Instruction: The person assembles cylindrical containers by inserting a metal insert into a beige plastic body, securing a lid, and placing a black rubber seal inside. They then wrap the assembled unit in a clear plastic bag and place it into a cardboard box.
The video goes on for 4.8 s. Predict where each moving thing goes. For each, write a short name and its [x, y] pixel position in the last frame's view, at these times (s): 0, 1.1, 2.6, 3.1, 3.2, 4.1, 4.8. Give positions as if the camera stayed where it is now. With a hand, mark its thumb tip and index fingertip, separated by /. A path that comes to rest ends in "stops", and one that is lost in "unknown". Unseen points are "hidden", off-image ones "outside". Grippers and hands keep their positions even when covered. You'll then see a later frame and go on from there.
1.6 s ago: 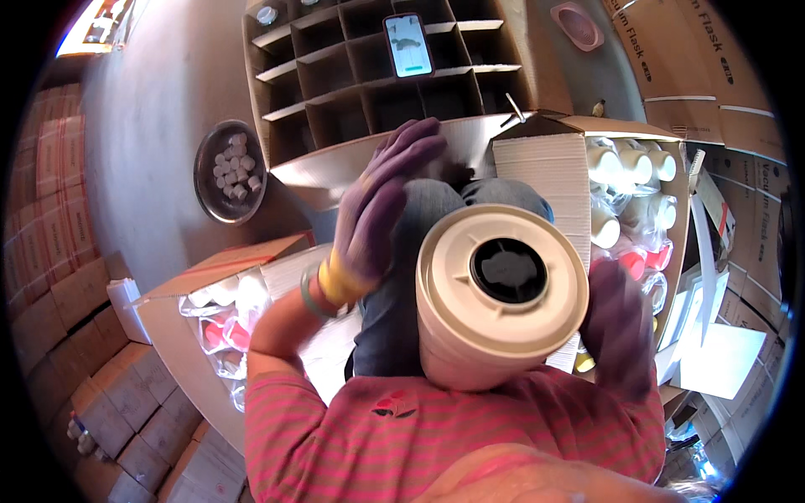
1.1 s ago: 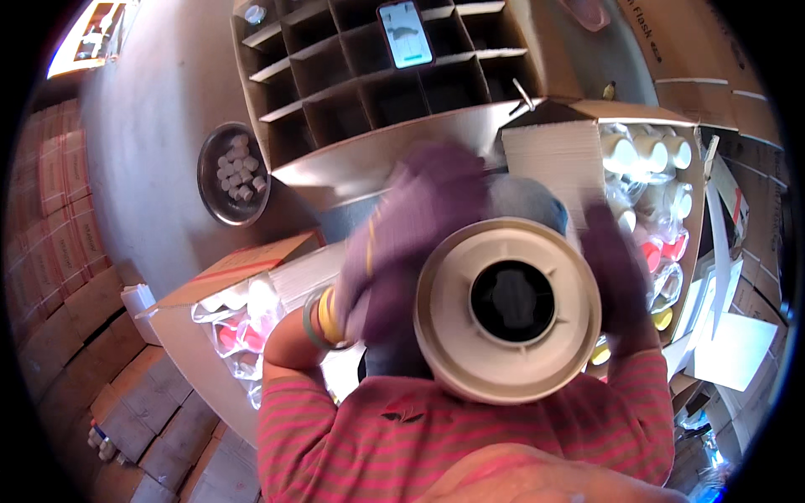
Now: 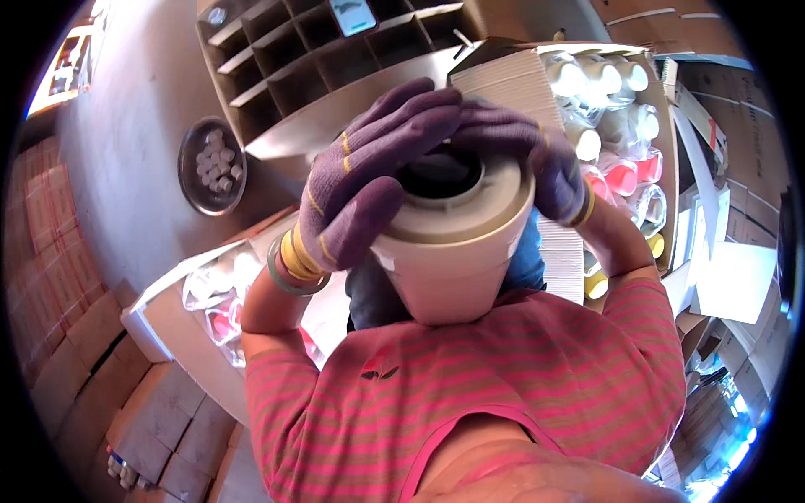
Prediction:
beige vacuum flask: [453, 233] [455, 232] [510, 338] [510, 359] [509, 353] [519, 342] [527, 347]
small metal pronged wrench: [463, 43] [507, 65] [583, 247] [577, 252] [576, 254] [561, 265] [585, 215]
left hand: [395, 204]/[452, 132] [383, 184]/[403, 180] [477, 358]/[490, 321] [476, 378]/[492, 343] [476, 375]/[491, 337] [485, 377]/[497, 342] [515, 356]/[531, 332]
right hand: [529, 155]/[466, 138] [509, 74]/[514, 68] [514, 266]/[531, 236] [513, 304]/[533, 258] [517, 302]/[533, 255] [560, 335]/[589, 290] [552, 258]/[576, 270]

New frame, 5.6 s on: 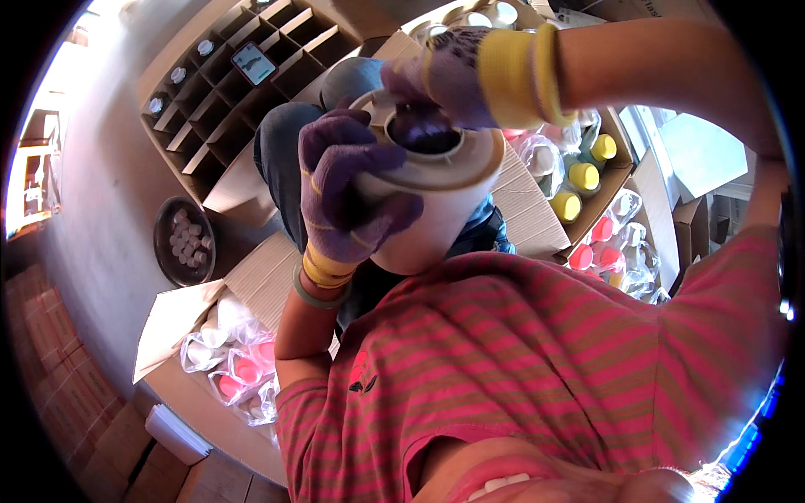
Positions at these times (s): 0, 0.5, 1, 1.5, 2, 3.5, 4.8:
beige vacuum flask: [430, 195] [433, 188] [426, 197] [417, 190] [395, 148] [344, 150] [358, 176]
small metal pronged wrench: hidden hidden hidden [364, 124] outside hidden [422, 25]
clear plastic bag: hidden hidden hidden hidden hidden [274, 24] [333, 153]
left hand: [423, 203]/[397, 154] [438, 209]/[414, 166] [402, 257]/[373, 204] [399, 225]/[367, 177] [396, 243]/[375, 207] [269, 58]/[245, 33] [375, 280]/[357, 261]
right hand: [387, 98]/[408, 97] [382, 108]/[399, 101] [390, 121]/[404, 108] [379, 131]/[389, 111] [401, 3]/[402, 5] [314, 14]/outside [444, 239]/[432, 225]

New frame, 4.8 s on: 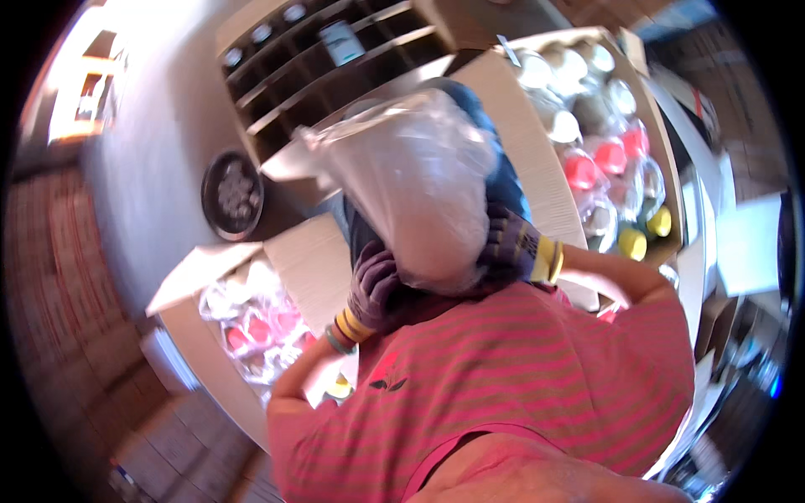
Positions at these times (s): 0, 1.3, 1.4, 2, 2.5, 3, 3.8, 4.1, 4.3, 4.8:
beige vacuum flask: [421, 195] [586, 100] [608, 117] [589, 108] stops
clear plastic bag: [402, 163] [583, 108] [604, 125] [580, 114] stops
beige vacuum flask: hidden [577, 124] [577, 124] [565, 130] [577, 48] [379, 129] [390, 191] [371, 209] [352, 206] [346, 185]
clear plastic bag: hidden [570, 131] [570, 131] [553, 135] [586, 60] [392, 152] [352, 93] [324, 90] [342, 89] [451, 238]
beige screw-on base with black center: hidden hidden hidden hidden hidden hidden [377, 117] [395, 127] [380, 139] [371, 137]
beige cup-shaped flask cap: hidden [579, 123] [579, 123] [566, 127] hidden hidden [429, 272] hidden hidden hidden
left hand: [411, 292]/[398, 272] [546, 51]/[539, 61] [525, 58]/[523, 62] [438, 97]/[424, 71] [452, 103]/[436, 52] [358, 200]/[315, 146] [314, 98]/[332, 95] [317, 120]/[305, 91] [298, 163]/[327, 132] [308, 132]/[348, 122]
right hand: [486, 273]/[478, 257] [616, 81]/[613, 84] [620, 94]/[621, 99] [550, 136]/[555, 133] [588, 122]/[602, 97] [596, 160]/[594, 104] [473, 258]/[467, 222] [418, 98]/[404, 82] [433, 161]/[412, 140] [425, 185]/[397, 144]

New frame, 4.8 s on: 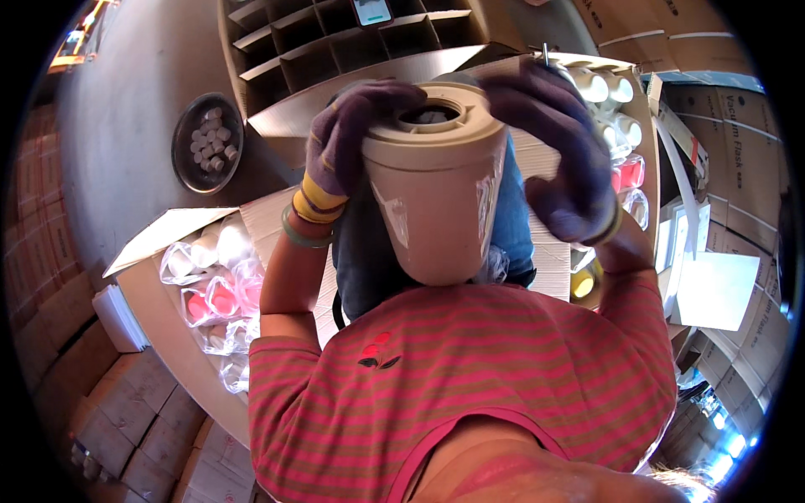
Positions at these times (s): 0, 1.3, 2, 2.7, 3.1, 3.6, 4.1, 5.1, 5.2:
beige vacuum flask: [438, 189] [431, 200] [465, 195] [454, 207] [456, 200] [442, 214] [453, 194] [442, 197] [478, 207]
beige screw-on base with black center: [434, 122] [434, 136] [449, 127] [451, 129] [449, 137] [422, 124] [455, 138] [457, 121] [514, 141]
left hand: [362, 94]/[408, 95] [411, 114]/[435, 101] [251, 202]/[248, 56] [415, 239]/[328, 127] [468, 257]/[378, 148] [369, 133]/[376, 81] [452, 258]/[437, 177] [442, 286]/[451, 166] [437, 288]/[445, 158]
right hand: [491, 198]/[478, 147] [442, 225]/[426, 165] [580, 49]/outside outside [392, 83]/[351, 49] [442, 240]/[384, 135] [530, 101]/[497, 73] [562, 132]/[497, 63] [571, 115]/[506, 55]

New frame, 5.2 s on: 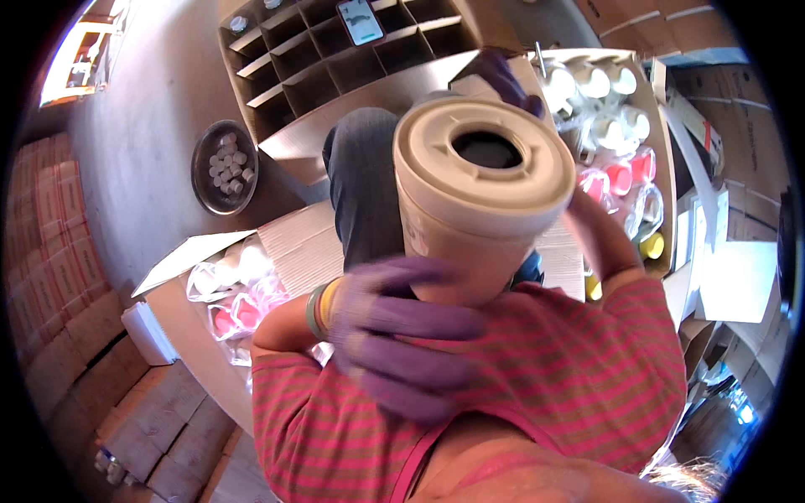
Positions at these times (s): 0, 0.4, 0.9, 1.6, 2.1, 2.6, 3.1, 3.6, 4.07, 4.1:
beige vacuum flask: [472, 220] [458, 221] [446, 229] [460, 185] stops
beige screw-on base with black center: [484, 157] [462, 159] [438, 174] [433, 131] [309, 42] [312, 50] [314, 41] [297, 102] [323, 121] [322, 122]
left hand: [414, 305]/[416, 184] [366, 242]/[374, 124] [415, 255]/[391, 169] [376, 183]/[364, 73] [270, 55]/[271, 45] [275, 50]/[269, 47] [294, 35]/[274, 37] [268, 95]/[271, 94] [289, 107]/[288, 111] [291, 106]/[286, 111]
right hand: [546, 121]/[480, 67] [602, 161]/[512, 100] [502, 104]/[474, 66] [495, 87]/[430, 42] [358, 26]/[342, 2] [320, 63]/[315, 33] [315, 36]/[315, 16] outside outside outside

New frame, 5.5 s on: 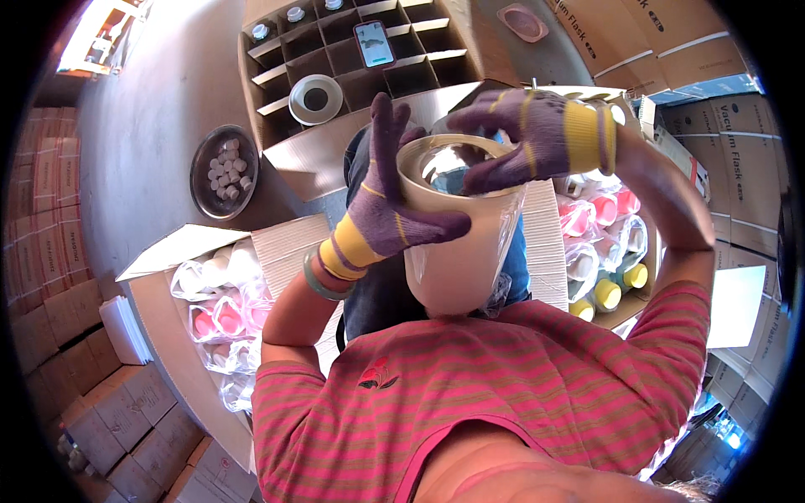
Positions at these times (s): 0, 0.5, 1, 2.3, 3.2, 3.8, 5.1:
beige vacuum flask: [459, 233] [472, 239] [506, 217] [529, 217] [532, 161] [533, 193] [479, 232]
shiny silver flask liner: [453, 170] [456, 169] hidden hidden hidden hidden [470, 167]
beige cup-shaped flask cap: hidden hidden [405, 292] hidden [432, 288] [414, 227] hidden
left hand: [458, 234]/[388, 104] [480, 233]/[424, 118] [404, 319]/[366, 216] [498, 328]/[442, 172] [450, 281]/[421, 172] [418, 261]/[363, 170] [307, 109]/[286, 105]
right hand: [483, 184]/[471, 134] [480, 204]/[473, 160] [573, 201]/[560, 167] [579, 194]/[539, 192] [611, 202]/[585, 187] [614, 218]/[596, 198] [511, 257]/[485, 163]

